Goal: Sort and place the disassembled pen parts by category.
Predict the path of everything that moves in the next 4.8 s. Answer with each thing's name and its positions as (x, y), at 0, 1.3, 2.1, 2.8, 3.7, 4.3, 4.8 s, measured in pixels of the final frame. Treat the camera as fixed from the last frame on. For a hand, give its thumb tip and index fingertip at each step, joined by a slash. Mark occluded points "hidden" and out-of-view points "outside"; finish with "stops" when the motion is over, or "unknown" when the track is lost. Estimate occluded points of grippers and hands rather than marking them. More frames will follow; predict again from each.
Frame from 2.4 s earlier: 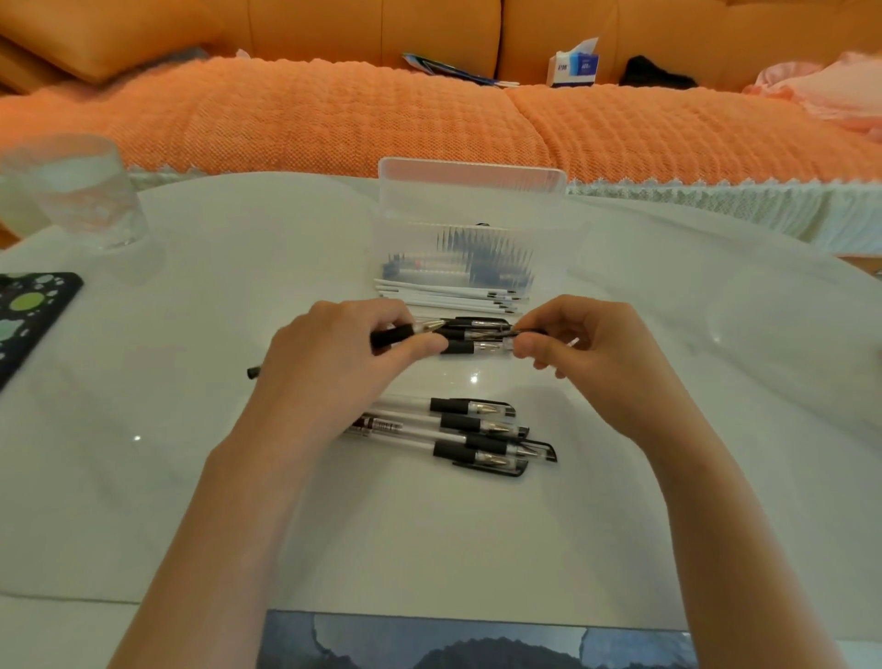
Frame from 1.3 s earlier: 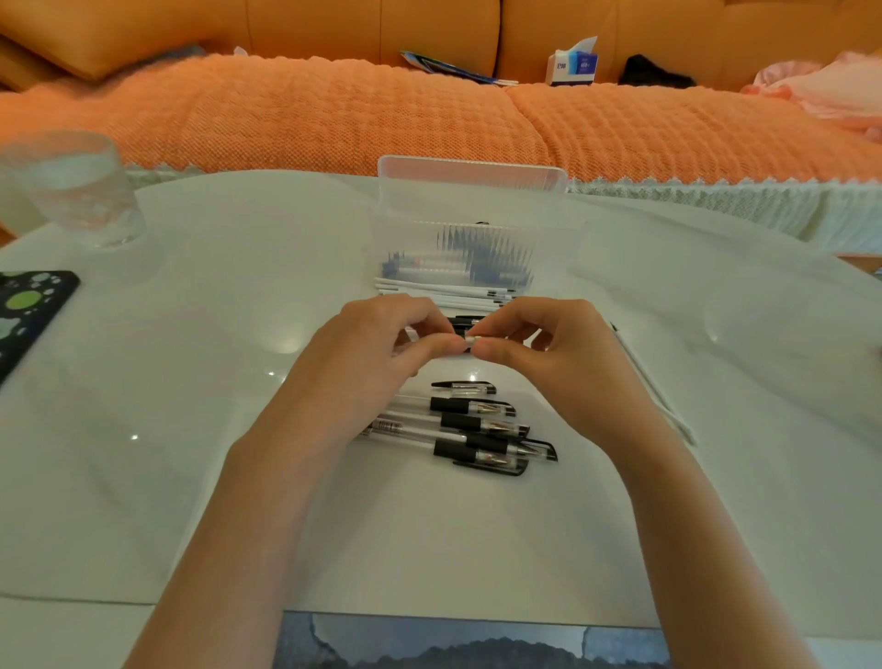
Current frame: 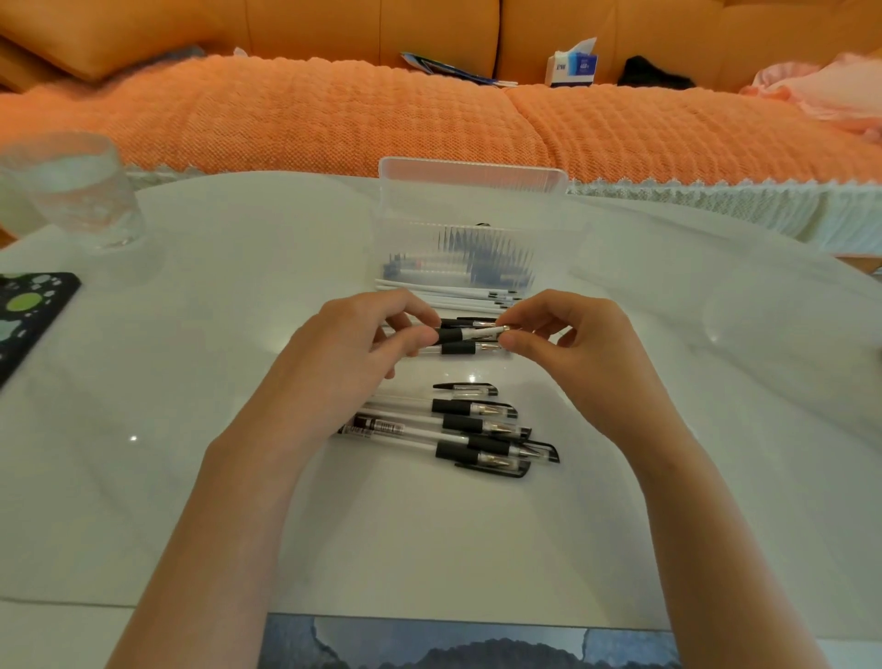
clear pen barrel with black grip: (438, 337) (422, 289) (418, 310) (445, 315) (416, 313) (410, 314) (405, 315)
metal pen tip cone: (502, 331) hidden (490, 367) stops
white pen refill: (481, 332) (480, 312) (520, 301) (555, 291) (595, 391) (538, 407) (538, 407)
white pen refill: hidden hidden hidden hidden hidden (458, 311) (479, 284)
left hand: (437, 327)/(448, 326) (432, 297)/(442, 283) (442, 317)/(444, 313) (480, 323)/(481, 324) (438, 313)/(445, 321) (432, 314)/(437, 328) (431, 314)/(436, 324)
right hand: (500, 333)/(495, 324) (534, 289)/(520, 296) (488, 374)/(476, 360) (557, 279)/(543, 285) (574, 302)/(567, 302) (516, 309)/(506, 300) (562, 295)/(550, 298)

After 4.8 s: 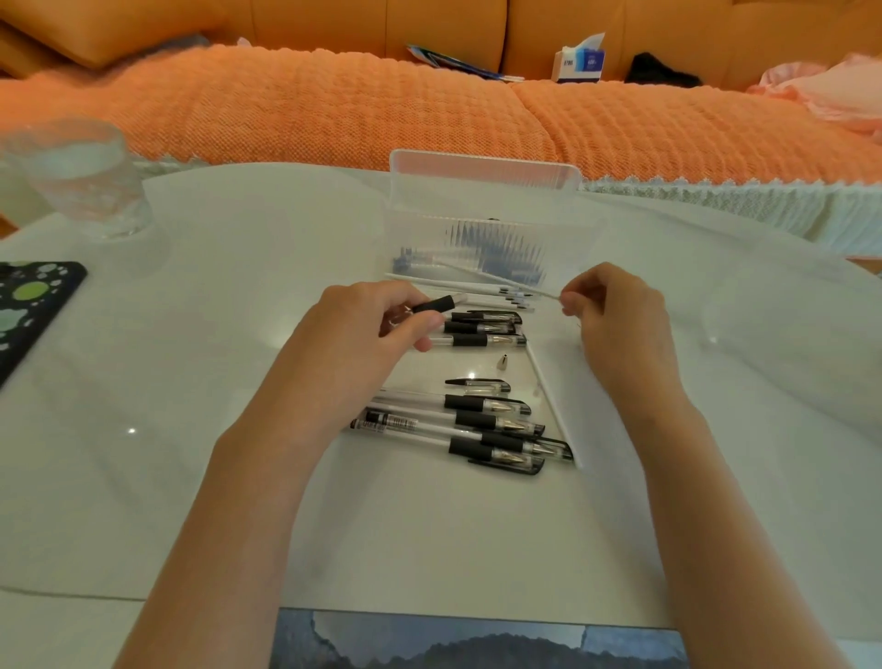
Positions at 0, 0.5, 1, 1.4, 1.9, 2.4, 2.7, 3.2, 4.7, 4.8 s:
clear pen barrel with black grip: (420, 309) (389, 279) (382, 276) (375, 299) (436, 334) (441, 337) (419, 326) (417, 334) (429, 334) (429, 333)
metal pen tip cone: (503, 363) (503, 363) (503, 363) (503, 363) (503, 363) (503, 363) (503, 363) (503, 363) (504, 316) (507, 316)
white pen refill: (496, 279) (498, 273) (492, 280) (487, 306) (484, 329) (495, 329) (475, 314) (472, 324) (488, 323) (488, 324)
left hand: (446, 309)/(451, 319) (404, 283)/(416, 288) (395, 280)/(410, 285) (392, 311)/(406, 298) (486, 341)/(492, 322) (494, 328)/(503, 326) (466, 308)/(471, 312) (465, 321)/(472, 323) (470, 335)/(476, 328) (469, 334)/(475, 326)
right hand: (575, 291)/(563, 294) (569, 295)/(562, 296) (566, 301)/(559, 302) (568, 313)/(560, 316) (489, 325)/(482, 320) (488, 330)/(496, 332) (563, 339)/(564, 330) (565, 345)/(560, 335) (503, 315)/(498, 307) (505, 316)/(501, 308)

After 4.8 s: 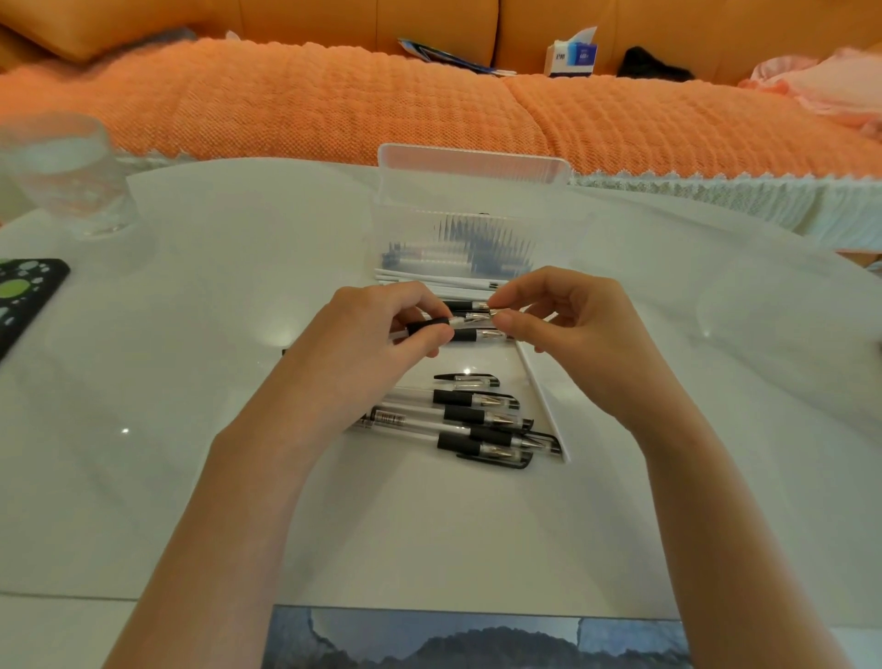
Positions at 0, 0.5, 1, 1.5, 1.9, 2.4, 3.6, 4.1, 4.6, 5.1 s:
clear pen barrel with black grip: (416, 328) (408, 329) (424, 330) (436, 322) (448, 319) (441, 314) (425, 316) (442, 329) (447, 318) (434, 249)
clear pen cap with black clip: (467, 379) (467, 379) (467, 379) (467, 379) (467, 379) (467, 379) (513, 311) (483, 327) (493, 314) (493, 238)
metal pen tip cone: (493, 310) (467, 322) (468, 328) (474, 319) (480, 315) (480, 313) (475, 313) hidden hidden hidden
left hand: (456, 328)/(462, 320) (458, 319)/(471, 328) (467, 340)/(472, 321) (456, 331)/(450, 322) (453, 320)/(453, 320) (438, 307)/(441, 313) (427, 312)/(427, 310) (436, 326)/(442, 325) (443, 322)/(447, 312) (441, 254)/(448, 237)
right hand: (493, 311)/(488, 302) (472, 307)/(466, 327) (467, 325)/(471, 333) (474, 312)/(477, 326) (478, 308)/(482, 318) (476, 311)/(480, 315) (512, 322)/(513, 307) (487, 335)/(487, 323) (487, 321)/(488, 301) (487, 334)/(484, 315)

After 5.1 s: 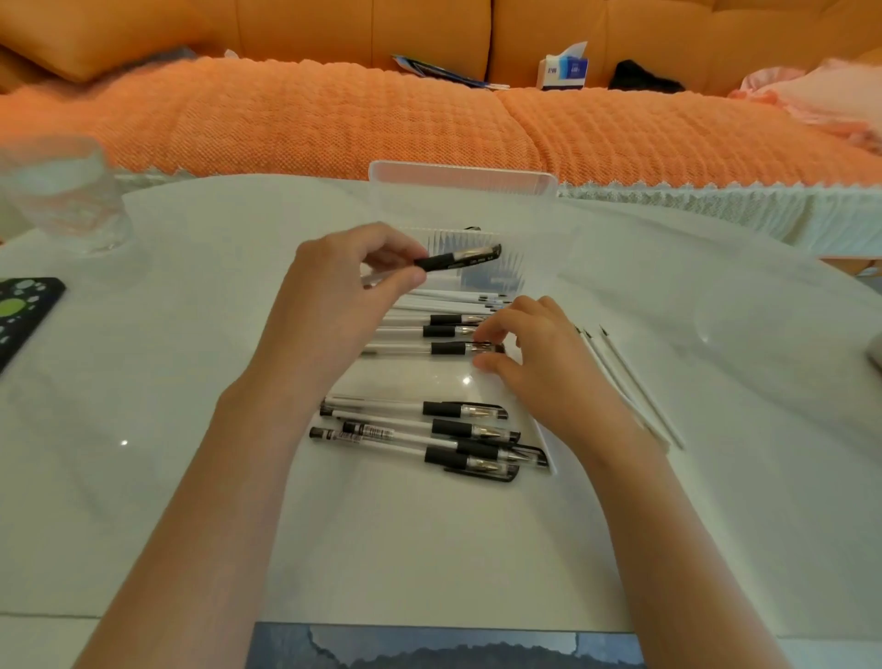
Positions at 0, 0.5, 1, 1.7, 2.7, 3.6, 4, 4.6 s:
clear pen barrel with black grip: (420, 266) (468, 216) hidden hidden hidden hidden hidden hidden
clear pen cap with black clip: (475, 255) (503, 219) hidden hidden hidden hidden hidden hidden
clear pen barrel with black grip: (430, 349) (439, 353) (451, 336) (452, 341) (410, 336) (414, 343) (433, 343) (413, 346)
clear pen cap with black clip: (484, 348) (476, 361) (482, 336) (481, 333) (479, 364) (474, 370) stops
metal pen tip cone: hidden hidden hidden hidden (439, 321) (457, 339) stops
left hand: (427, 271)/(433, 254) (467, 219)/(470, 211) (480, 191)/(494, 198) (498, 334)/(487, 329) (445, 337)/(424, 318) (463, 346)/(459, 332) (458, 341)/(443, 334) (446, 352)/(433, 334)
right hand: (475, 347)/(473, 328) (467, 345)/(465, 342) (484, 323)/(475, 323) (480, 323)/(478, 334) (471, 356)/(466, 353) (458, 341)/(455, 338) (459, 341)/(459, 336) (460, 342)/(460, 333)

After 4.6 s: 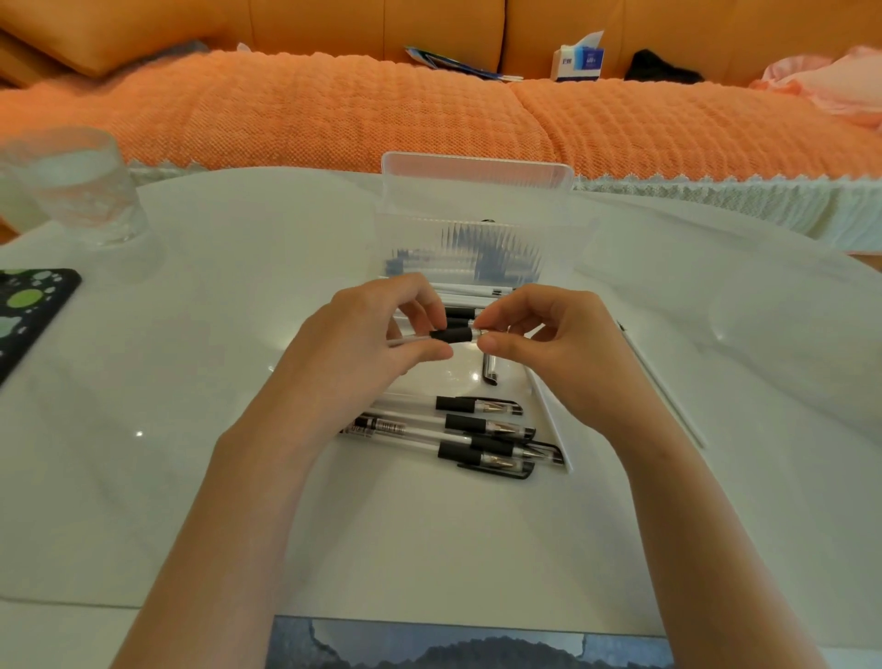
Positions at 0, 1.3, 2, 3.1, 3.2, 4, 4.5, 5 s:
clear pen barrel with black grip: (433, 337) (429, 308) (458, 316) (447, 324) (447, 324) (418, 301) (376, 279) (376, 281)
metal pen tip cone: (478, 332) hidden (461, 375) stops
white pen refill: hidden (459, 290) (506, 286) hidden hidden (587, 403) stops
white pen refill: hidden hidden hidden (459, 302) (459, 302) (472, 288) (466, 274) (470, 281)
left hand: (460, 346)/(447, 327) (437, 310)/(428, 313) (463, 322)/(457, 326) (448, 329)/(442, 332) (447, 329)/(441, 332) (416, 302)/(418, 310) (375, 284)/(378, 287) (373, 287)/(379, 288)
right hand: (474, 336)/(475, 326) (445, 356)/(446, 352) (539, 264)/(521, 268) (533, 301)/(522, 289) (528, 302)/(518, 289) (547, 295)/(537, 299) (546, 297)/(541, 300) (553, 305)/(543, 306)

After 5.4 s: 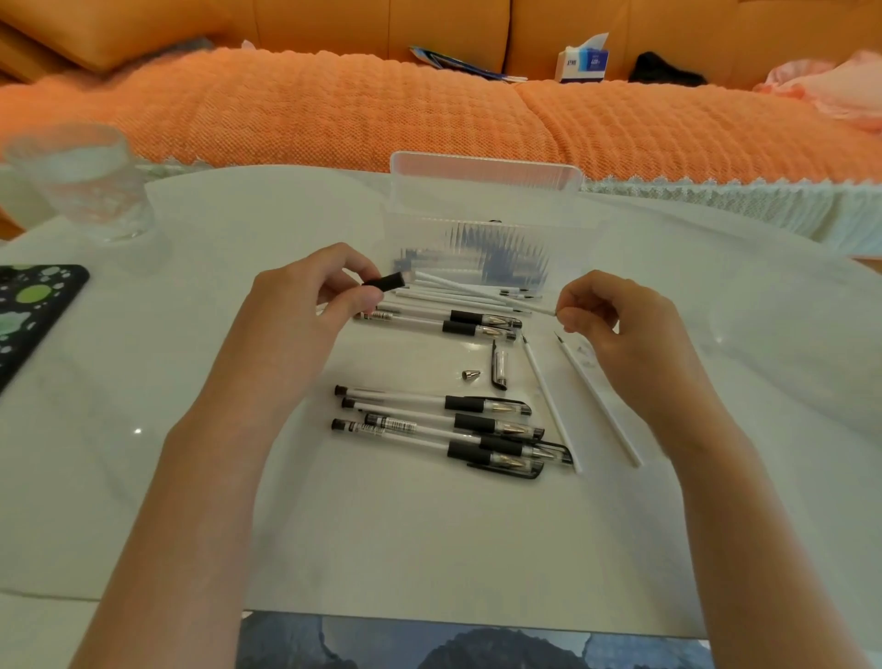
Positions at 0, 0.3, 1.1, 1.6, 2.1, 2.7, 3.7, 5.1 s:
clear pen barrel with black grip: (382, 284) (378, 307) (427, 339) (404, 334) (401, 336) (406, 331) (423, 337) (448, 326)
metal pen tip cone: (470, 375) (470, 375) (470, 375) (470, 375) (470, 375) (482, 329) (471, 334) (484, 318)
white pen refill: (485, 292) (479, 312) (476, 331) (457, 324) (455, 327) (456, 323) hidden hidden
left hand: (380, 291)/(386, 286) (390, 314)/(396, 303) (483, 329)/(480, 329) (454, 322)/(451, 326) (453, 328)/(450, 327) (446, 328)/(446, 324) (471, 349)/(461, 320) (461, 334)/(458, 324)
right hand: (568, 312)/(556, 316) (560, 313)/(548, 316) (479, 322)/(477, 335) (536, 341)/(534, 334) (498, 339)/(486, 332) (484, 327)/(482, 323) (464, 338)/(467, 318) (486, 305)/(484, 313)

